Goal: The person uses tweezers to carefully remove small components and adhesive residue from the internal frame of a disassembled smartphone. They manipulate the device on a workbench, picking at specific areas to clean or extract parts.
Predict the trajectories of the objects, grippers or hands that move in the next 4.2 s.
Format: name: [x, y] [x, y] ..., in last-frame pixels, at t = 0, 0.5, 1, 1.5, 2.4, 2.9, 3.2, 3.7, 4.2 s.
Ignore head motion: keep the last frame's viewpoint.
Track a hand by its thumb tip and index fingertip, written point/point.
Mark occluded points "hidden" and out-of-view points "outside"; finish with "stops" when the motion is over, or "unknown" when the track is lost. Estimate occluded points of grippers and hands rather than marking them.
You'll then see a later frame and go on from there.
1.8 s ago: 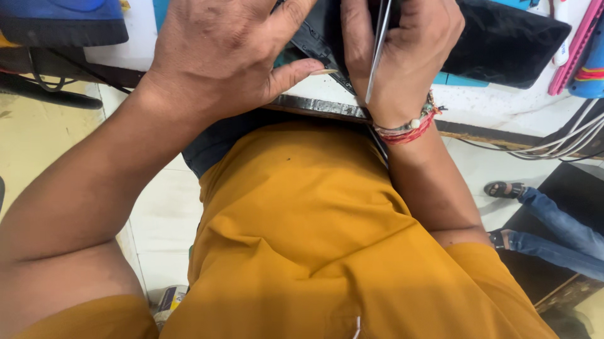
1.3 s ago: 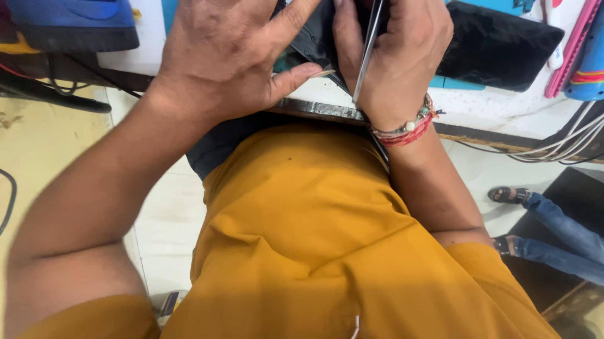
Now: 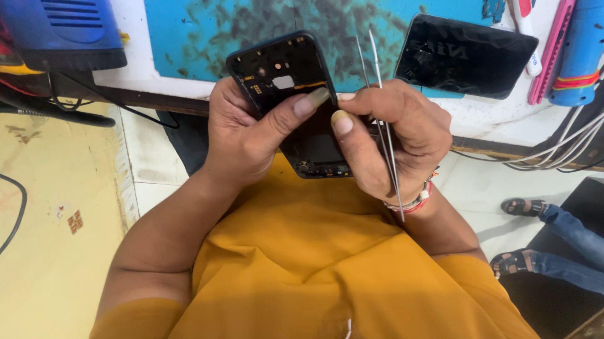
metal tweezers: [385, 127] [386, 119] [385, 119] [385, 120] [386, 117] stops
right hand: [344, 114]/[348, 101] [351, 109]/[357, 96] [350, 108]/[356, 101] [352, 106]/[358, 101] [352, 105]/[361, 97] [352, 108]/[362, 97] [353, 107]/[360, 98] [350, 103]/[357, 95] [350, 100]/[356, 96]

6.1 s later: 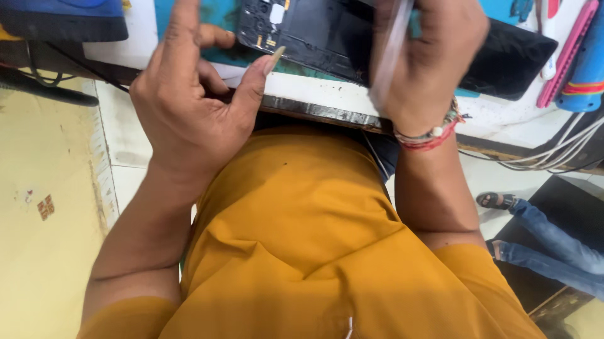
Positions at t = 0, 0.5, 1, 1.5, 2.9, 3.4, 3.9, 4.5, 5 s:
black smartphone frame: [321, 28] [314, 32] [306, 25] [307, 27] [313, 24] [313, 23] [313, 24] [314, 26] [332, 24]
metal tweezers: hidden [386, 52] [375, 52] [367, 64] hidden hidden hidden hidden [430, 22]
left hand: [277, 61]/outside [293, 75]/outside [295, 73]/outside [296, 76]/outside [300, 77]/outside [300, 76]/outside [301, 74]/[280, 0] [297, 78]/outside [292, 75]/outside

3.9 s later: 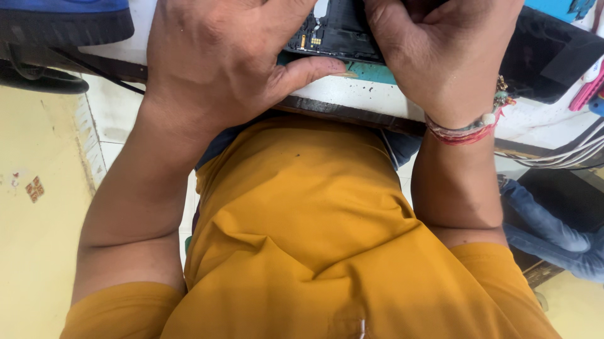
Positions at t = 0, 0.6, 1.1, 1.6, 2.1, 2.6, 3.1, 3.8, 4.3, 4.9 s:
black smartphone frame: [343, 24] [343, 27] [364, 26] [363, 28] [364, 28] [363, 27] [367, 29] [373, 31] [383, 44] [425, 36]
metal tweezers: hidden hidden [474, 27] [443, 54] [443, 52] [443, 51] [442, 50] [578, 87] [584, 75] [498, 59]
black phone screen panel: [545, 55] [545, 55] [545, 55] [545, 55] [545, 55] [545, 55] [545, 55] [545, 55] [567, 57] [601, 5]
right hand: [392, 3]/[402, 12] [388, 3]/[397, 13] outside [408, 11]/[412, 10] [407, 8]/[412, 13] [408, 8]/[413, 17] [408, 5]/[413, 15] [486, 93]/[573, 43] [512, 88]/[601, 37] [430, 87]/[484, 50]

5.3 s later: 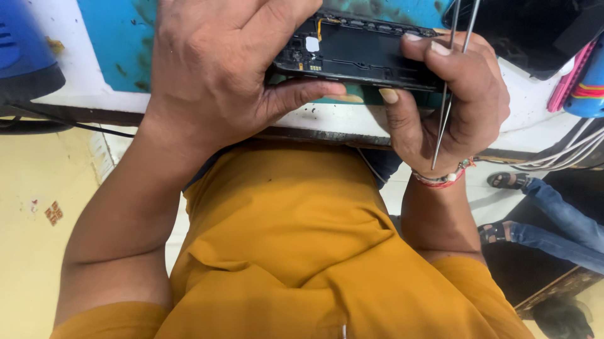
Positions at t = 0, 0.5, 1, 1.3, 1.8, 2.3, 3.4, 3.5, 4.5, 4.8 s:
black smartphone frame: [359, 52] [363, 55] [358, 66] [356, 72] [355, 75] [355, 74] [355, 74] [356, 75] [352, 69] [352, 70]
metal tweezers: [451, 71] [469, 75] [483, 64] [485, 39] [476, 33] [475, 37] [474, 36] [474, 35] [472, 25] [474, 30]
left hand: [318, 96]/[303, 5] [289, 71]/[303, 19] [275, 55]/[309, 35] [277, 60]/[312, 39] [276, 64]/[309, 41] [275, 64]/[309, 42] [272, 60]/[309, 39] [271, 58]/[309, 37] [264, 56]/[299, 38] [261, 60]/[300, 38]
right hand: [380, 81]/[429, 48] [390, 90]/[466, 41] [465, 85]/[494, 34] [432, 35]/[439, 16] [406, 30]/[423, 25] [406, 36]/[422, 33] [409, 44]/[426, 32] [409, 42]/[429, 29] [409, 34]/[465, 11] [405, 32]/[419, 31]

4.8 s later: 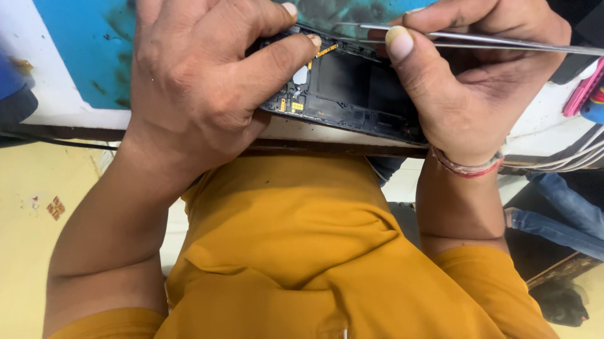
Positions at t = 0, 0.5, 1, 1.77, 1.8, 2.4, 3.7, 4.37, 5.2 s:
black smartphone frame: [343, 85] [344, 86] [346, 85] [339, 86] [340, 85] [334, 88] [333, 82] stops
metal tweezers: [472, 40] [470, 44] [474, 40] [483, 20] [484, 20] hidden [587, 44] [484, 49] [461, 57]
left hand: [249, 76]/[288, 53] [250, 77]/[294, 54] [250, 73]/[288, 56] [247, 83]/[281, 51] [250, 85]/[282, 50] [303, 117]/[299, 30] [309, 107]/[302, 17] [315, 101]/[304, 16] [311, 105]/[304, 14]
right hand: [399, 42]/[414, 41] [403, 53]/[415, 43] [410, 43]/[423, 33] [424, 40]/[478, 13] [424, 39]/[478, 13] [424, 25]/[433, 16] [425, 24]/[422, 22] [419, 27]/[434, 38] [404, 31]/[416, 30]

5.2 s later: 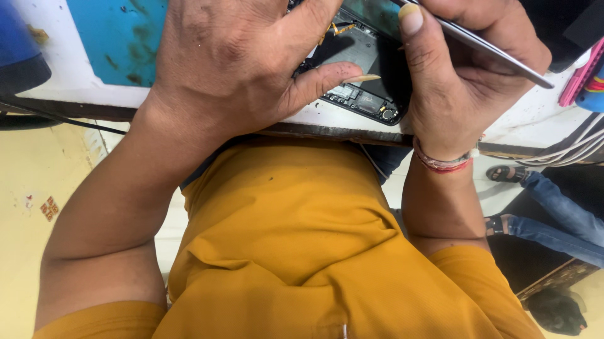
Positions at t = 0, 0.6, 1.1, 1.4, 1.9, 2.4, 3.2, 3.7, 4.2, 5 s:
black smartphone frame: [342, 58] [345, 58] [352, 58] [356, 56] stops
metal tweezers: [467, 37] [490, 31] [603, 57] [598, 48] outside stops
left hand: [323, 84]/outside [324, 81]/outside [312, 89]/outside stops
right hand: [413, 12]/[425, 11] [439, 7]/[450, 15] [594, 41]/[584, 39] [581, 28]/[572, 26] [578, 18]/[568, 23] [579, 16]/[569, 21] [577, 14]/[564, 22] [578, 13]/[566, 21] [583, 14]/[567, 20] [581, 14]/[570, 17]

